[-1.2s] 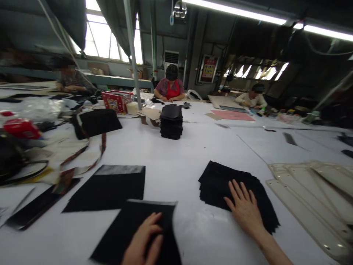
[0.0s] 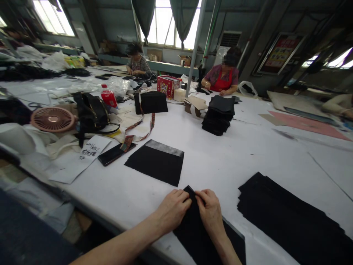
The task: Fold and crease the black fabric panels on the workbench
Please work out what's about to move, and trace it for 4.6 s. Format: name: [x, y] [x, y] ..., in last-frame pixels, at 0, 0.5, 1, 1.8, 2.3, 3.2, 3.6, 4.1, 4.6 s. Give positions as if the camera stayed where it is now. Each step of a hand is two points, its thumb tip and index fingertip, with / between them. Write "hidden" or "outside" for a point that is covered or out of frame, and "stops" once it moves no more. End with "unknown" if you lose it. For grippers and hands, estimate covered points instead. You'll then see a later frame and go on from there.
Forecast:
black fabric panel: [205, 234] [203, 227] [203, 227] [203, 226] [202, 233] [206, 238] [207, 239] [212, 243] [217, 245]
left hand: [188, 206]/[191, 206] [187, 200]/[194, 190] [188, 199]/[192, 190] [188, 194]/[190, 190] [185, 196]/[194, 186] [189, 202]/[201, 194] [191, 207]/[207, 201] [199, 213]/[215, 210] [207, 221]/[221, 216]
right hand: [199, 196]/[194, 193] [199, 202]/[191, 190] [197, 203]/[191, 192] [196, 197]/[191, 188] [200, 197]/[194, 188] [213, 213]/[205, 202] [220, 221]/[211, 209] [231, 232]/[220, 219] [237, 237]/[226, 226]

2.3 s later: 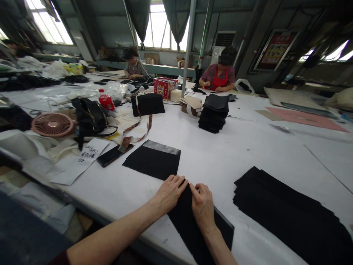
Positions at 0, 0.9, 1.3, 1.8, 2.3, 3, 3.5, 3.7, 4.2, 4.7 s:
black fabric panel: [196, 225] [200, 229] [201, 231] [205, 233] [209, 235] [211, 234] [210, 233] [209, 231] [210, 234] [231, 245]
left hand: [180, 191]/[189, 182] [184, 197]/[196, 189] [187, 202]/[202, 195] [194, 207]/[210, 203] [202, 214]/[216, 209] [212, 225]/[228, 221] [216, 231]/[233, 227] [215, 231]/[234, 229] [206, 219]/[226, 221] [210, 221]/[216, 219]
right hand: [195, 192]/[189, 183] [208, 206]/[200, 196] [215, 214]/[206, 203] [225, 224]/[215, 212] [231, 228]/[220, 218] [239, 239]/[228, 228] [244, 247]/[234, 237] [246, 251]/[235, 237] [244, 254]/[236, 232] [228, 233]/[223, 231]

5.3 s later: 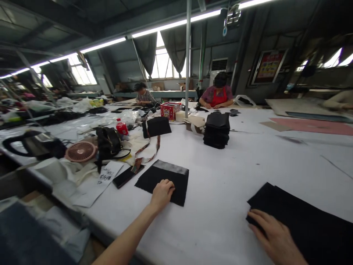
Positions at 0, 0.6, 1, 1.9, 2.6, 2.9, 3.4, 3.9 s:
black fabric panel: [303, 228] [320, 241] stops
black fabric panel: [164, 181] [161, 185] [126, 175] [212, 257] [202, 246] [202, 242] [200, 239] [202, 241]
left hand: [174, 189]/[174, 190] [170, 189]/[171, 192] [104, 171]/[109, 164] [199, 234]/[204, 230] [197, 217]/[201, 205] [196, 217]/[200, 205] [196, 216]/[200, 204] [195, 216]/[200, 202]
right hand: [253, 227]/[249, 216] [189, 189]/[184, 187] [178, 190]/[178, 193] [210, 217]/[208, 215] [209, 225]/[201, 212] stops

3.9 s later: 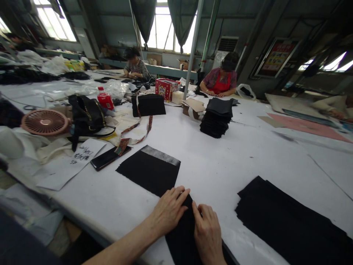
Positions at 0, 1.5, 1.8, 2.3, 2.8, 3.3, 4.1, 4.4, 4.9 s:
black fabric panel: [190, 234] [195, 248] [194, 247] [197, 247] [198, 252] [200, 253] [200, 250] stops
left hand: [185, 207]/[192, 193] [187, 208]/[201, 201] [190, 212]/[204, 204] [194, 218]/[209, 213] [200, 228]/[215, 224] [208, 241]/[225, 236] [216, 257]/[237, 255] [215, 258]/[239, 259] [208, 248]/[230, 246]
right hand: [198, 215]/[192, 202] [212, 226]/[205, 213] [218, 236]/[210, 220] [226, 248]/[217, 231] [234, 261]/[222, 240] outside/[227, 248] outside/[236, 264] outside outside/[238, 263]

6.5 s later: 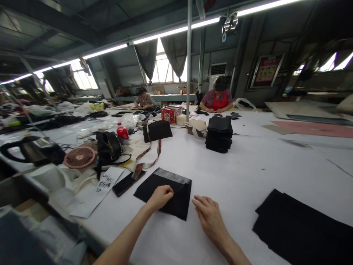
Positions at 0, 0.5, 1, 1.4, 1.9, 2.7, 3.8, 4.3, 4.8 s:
black fabric panel: [165, 191] [130, 181] [180, 233] outside outside [218, 261] [222, 261] outside outside
left hand: [172, 194]/[174, 196] [119, 177]/[128, 174] [183, 231]/[187, 231] [209, 243]/[214, 237] [208, 233]/[213, 218] [207, 232]/[210, 218] [204, 217]/[210, 208] [206, 225]/[216, 215] [213, 233]/[224, 224]
right hand: [199, 208]/[192, 203] [186, 196]/[183, 196] [202, 195]/[199, 207] [220, 229]/[216, 226] [222, 238]/[212, 222] [223, 241]/[210, 223] [218, 222]/[210, 209] [229, 236]/[219, 222] [241, 250]/[228, 234]

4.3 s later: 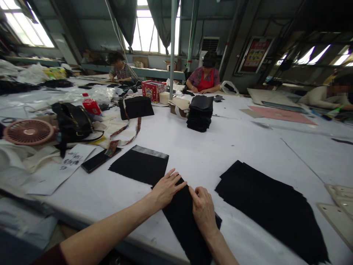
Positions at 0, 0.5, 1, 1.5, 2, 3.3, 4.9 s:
black fabric panel: [185, 217] [185, 220] [187, 220] [188, 221] [188, 219] [187, 217] [258, 197]
left hand: [177, 190]/[187, 182] [182, 195]/[192, 188] [188, 202]/[199, 195] [193, 208]/[207, 203] [197, 216]/[214, 211] [204, 224]/[219, 217] [152, 169]/[154, 172]
right hand: [195, 196]/[189, 187] [203, 204]/[195, 195] [211, 213]/[202, 203] [217, 220]/[207, 211] [223, 227]/[212, 215] [235, 241]/[224, 222] [199, 194]/[195, 189]

